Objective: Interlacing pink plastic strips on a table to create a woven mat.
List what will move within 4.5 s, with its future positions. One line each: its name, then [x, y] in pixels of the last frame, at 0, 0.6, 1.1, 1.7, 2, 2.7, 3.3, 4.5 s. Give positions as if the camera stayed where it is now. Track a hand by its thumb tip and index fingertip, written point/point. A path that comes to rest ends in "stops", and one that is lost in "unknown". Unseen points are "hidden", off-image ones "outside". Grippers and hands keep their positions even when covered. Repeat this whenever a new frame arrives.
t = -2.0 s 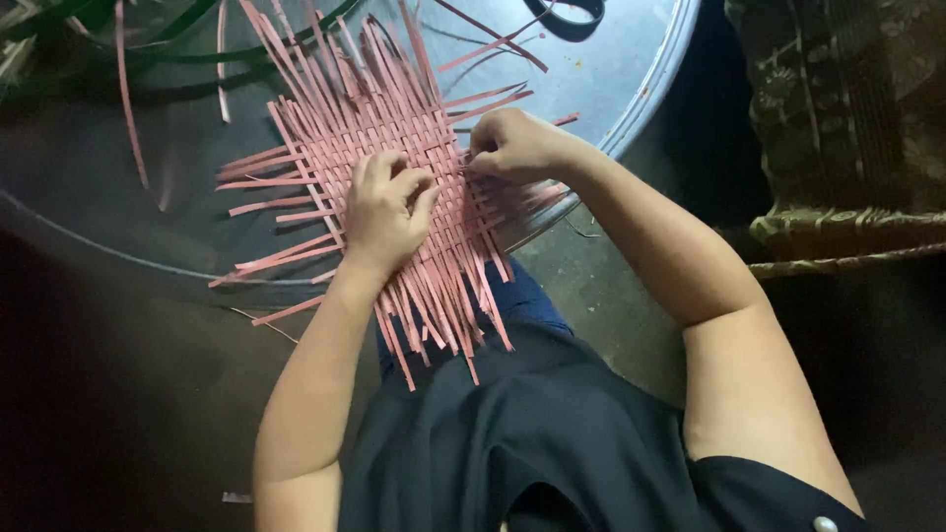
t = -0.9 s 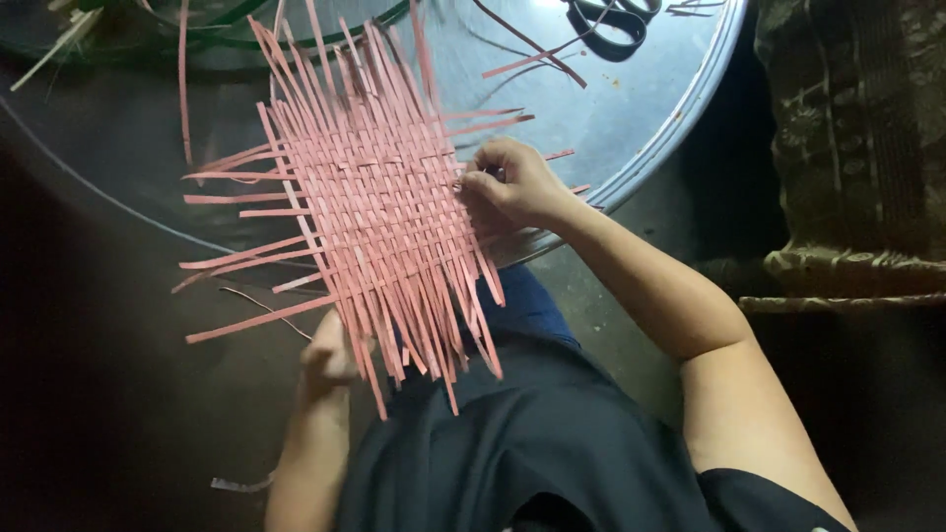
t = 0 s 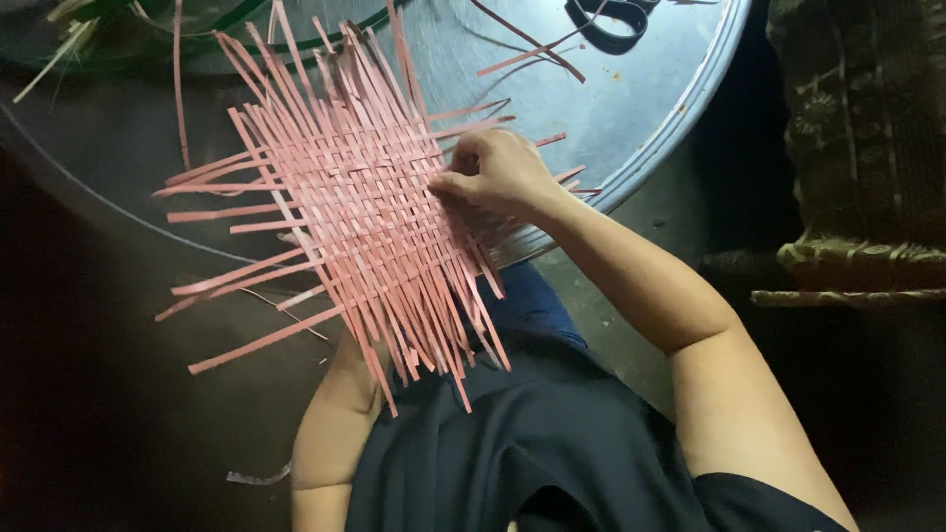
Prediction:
pink woven plastic mat: [370, 214] [358, 208] [359, 202] [408, 206] [404, 204] [405, 190] [402, 191] [410, 186]
left hand: [332, 323]/[346, 298] [305, 317]/[317, 308] [295, 230]/[311, 237] [218, 298]/[194, 292] [442, 183]/[446, 176] [439, 185]/[439, 178] [441, 186]/[442, 179] [437, 178]/[444, 172]
right hand: [434, 182]/[453, 175] [432, 184]/[443, 185] [437, 174]/[446, 169] [467, 164]/[481, 169] [457, 168]/[470, 161] [462, 160]/[470, 159] [464, 166]/[486, 164] [473, 157]/[479, 155]

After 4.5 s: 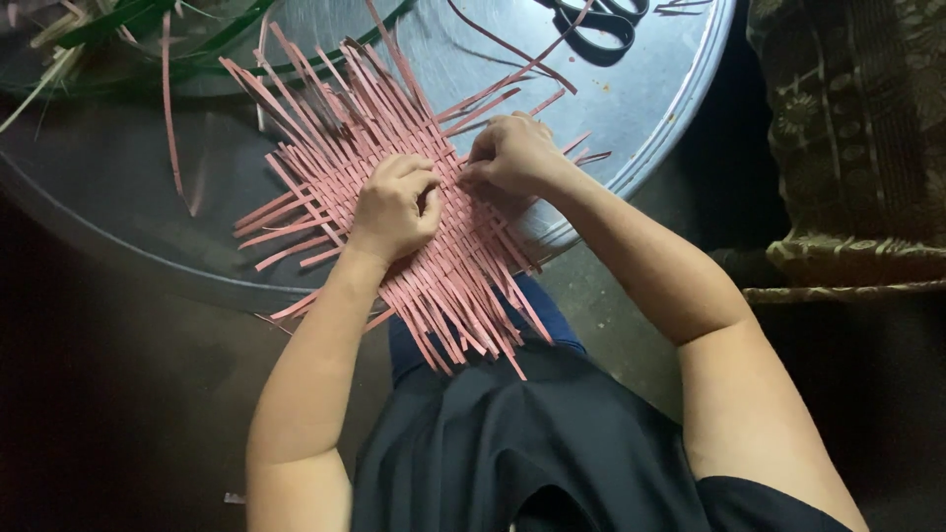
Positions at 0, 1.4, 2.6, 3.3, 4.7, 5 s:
left hand: [433, 194]/[440, 187] [437, 196]/[437, 180] [422, 198]/[430, 186] [431, 188]/[424, 191] [405, 190]/[426, 182] [412, 202]/[426, 195]
right hand: [467, 172]/[474, 169] [474, 176]/[474, 171] [479, 168]/[476, 163] [477, 167]/[475, 164] [435, 193]/[436, 191] [427, 199]/[430, 194]

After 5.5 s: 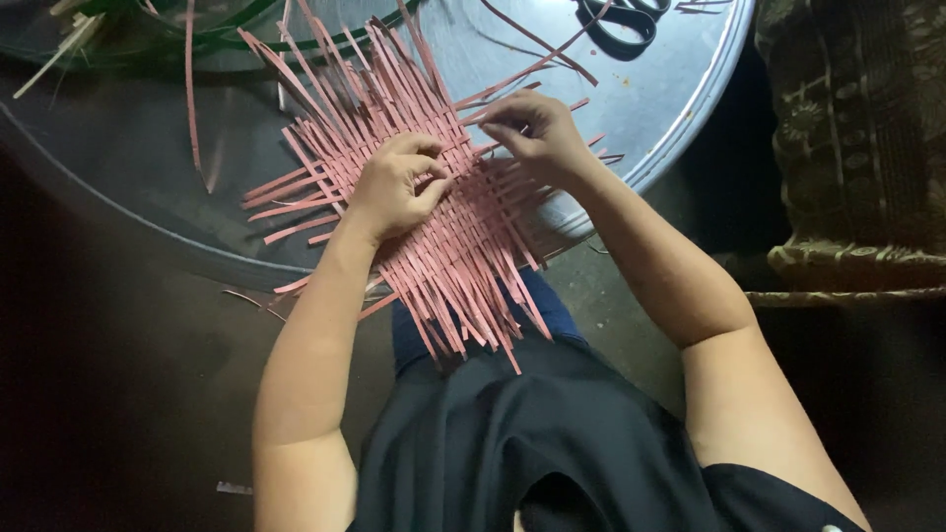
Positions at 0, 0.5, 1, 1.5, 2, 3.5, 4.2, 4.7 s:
left hand: [448, 182]/[446, 183] [445, 167]/[442, 170] [445, 159]/[442, 163] [434, 172]/[442, 163] [436, 176]/[440, 165] [432, 177]/[438, 168] [224, 311]/[256, 264] [246, 313]/[257, 243]
right hand: [483, 129]/[476, 124] [458, 167]/[447, 168] [461, 181]/[452, 175] [456, 173]/[458, 173] [456, 176]/[463, 177] [453, 175]/[461, 183] [466, 156]/[470, 166] [475, 157]/[482, 162]

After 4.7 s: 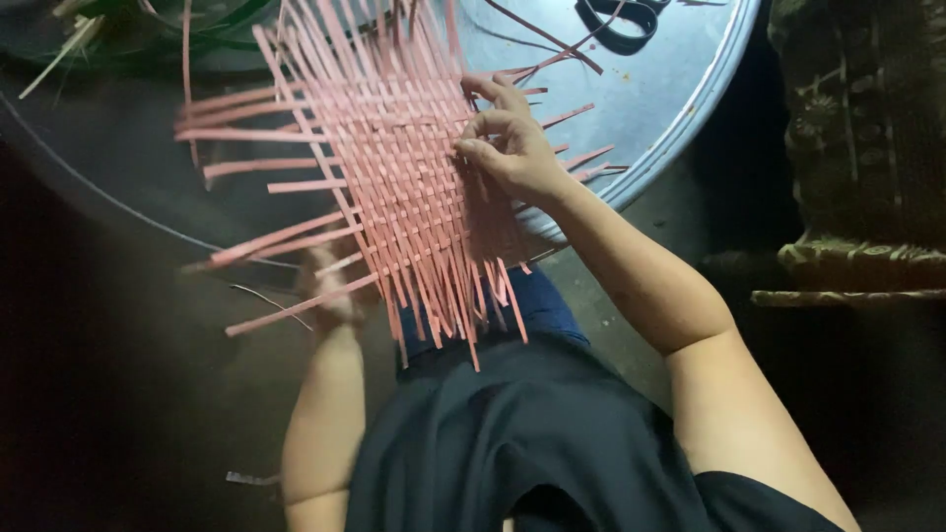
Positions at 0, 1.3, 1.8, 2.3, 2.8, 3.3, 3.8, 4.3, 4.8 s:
pink woven plastic mat: [405, 170] [436, 148] [442, 144] [456, 141] [455, 132] [449, 137] [449, 142] [454, 151] [433, 153]
left hand: [233, 305]/[244, 235] [456, 139]/[440, 126] [467, 136]/[466, 122] [469, 137]/[464, 119] [489, 140]/[465, 124] [474, 148]/[449, 134] [470, 163]/[449, 145] [458, 178]/[451, 169] [421, 215]/[432, 192]
right hand: [457, 148]/[466, 153] [467, 150]/[471, 153] [477, 146]/[484, 150] [491, 140]/[502, 149] [494, 145]/[490, 151] [505, 144]/[510, 125] [489, 155]/[502, 142] [493, 145]/[509, 110] [535, 139]/[534, 157]

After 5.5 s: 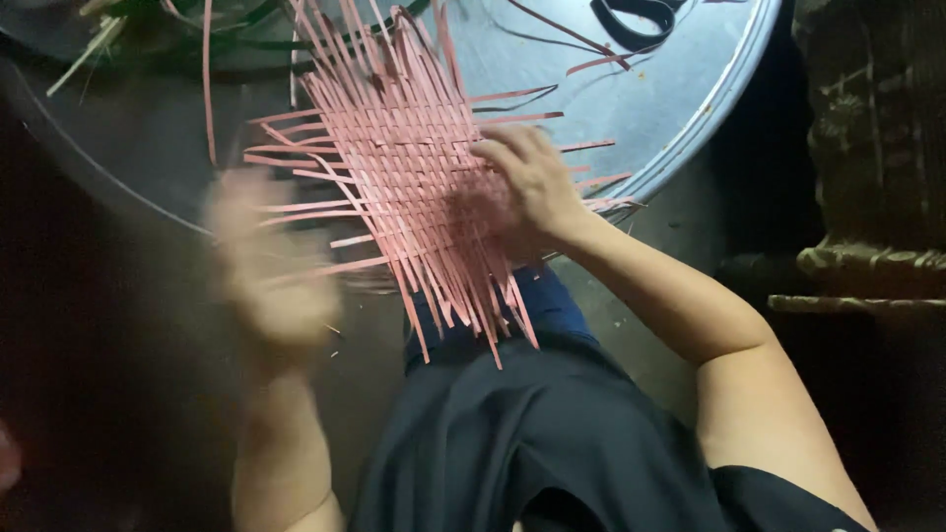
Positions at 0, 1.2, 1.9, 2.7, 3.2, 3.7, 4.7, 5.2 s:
pink woven plastic mat: [415, 177] [417, 171] [420, 173] [421, 173] [422, 172] [421, 171] [422, 175] [406, 201]
left hand: [310, 254]/[253, 180] [436, 197]/[430, 163] [447, 175]/[446, 162] [439, 174]/[444, 165] [428, 173]/[434, 164] [431, 174]/[435, 165] [400, 186]/[395, 178] [371, 280]/[353, 276]
right hand: [471, 187]/[473, 147] [506, 160]/[500, 147] [500, 156]/[497, 152] [494, 155]/[496, 157] [492, 156]/[493, 153] [492, 156]/[495, 157] [473, 173]/[478, 150] [463, 185]/[473, 153]

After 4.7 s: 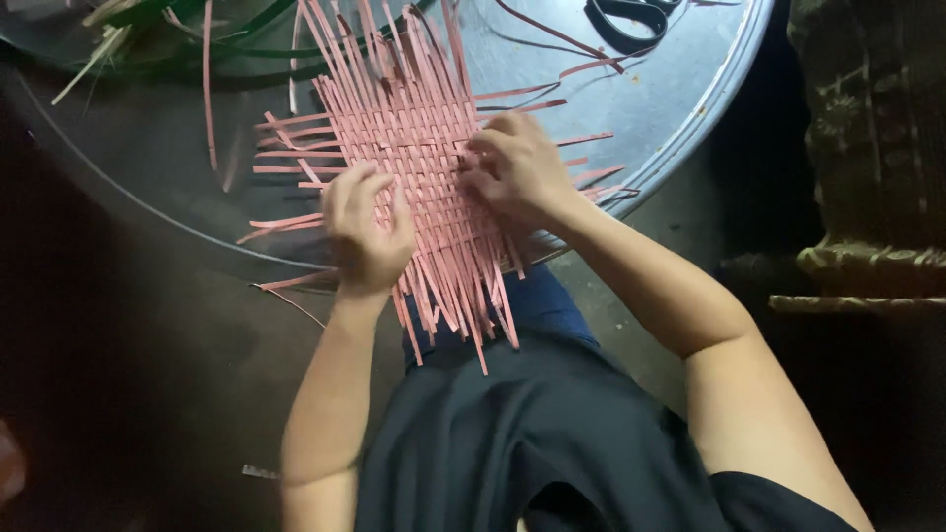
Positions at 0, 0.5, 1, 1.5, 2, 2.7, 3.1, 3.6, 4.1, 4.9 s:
pink woven plastic mat: [417, 177] [401, 203] [419, 162] [409, 156] [403, 176] [406, 155] [411, 149] stops
left hand: [395, 188]/[390, 181] [368, 279]/[351, 276] [273, 268]/[271, 268] [287, 238]/[319, 200] [368, 215]/[379, 187] [370, 181]/[374, 173] [411, 149]/[404, 163] [425, 160]/[422, 148] [449, 168]/[414, 151] [431, 183]/[407, 169]
right hand: [467, 175]/[471, 153] [457, 187]/[466, 156] [493, 151]/[487, 147] [495, 147]/[504, 141] [477, 148]/[486, 141] [482, 142]/[488, 138] [479, 144]/[486, 142] [459, 145]/[496, 120] [456, 160]/[486, 160] [447, 163]/[472, 166]

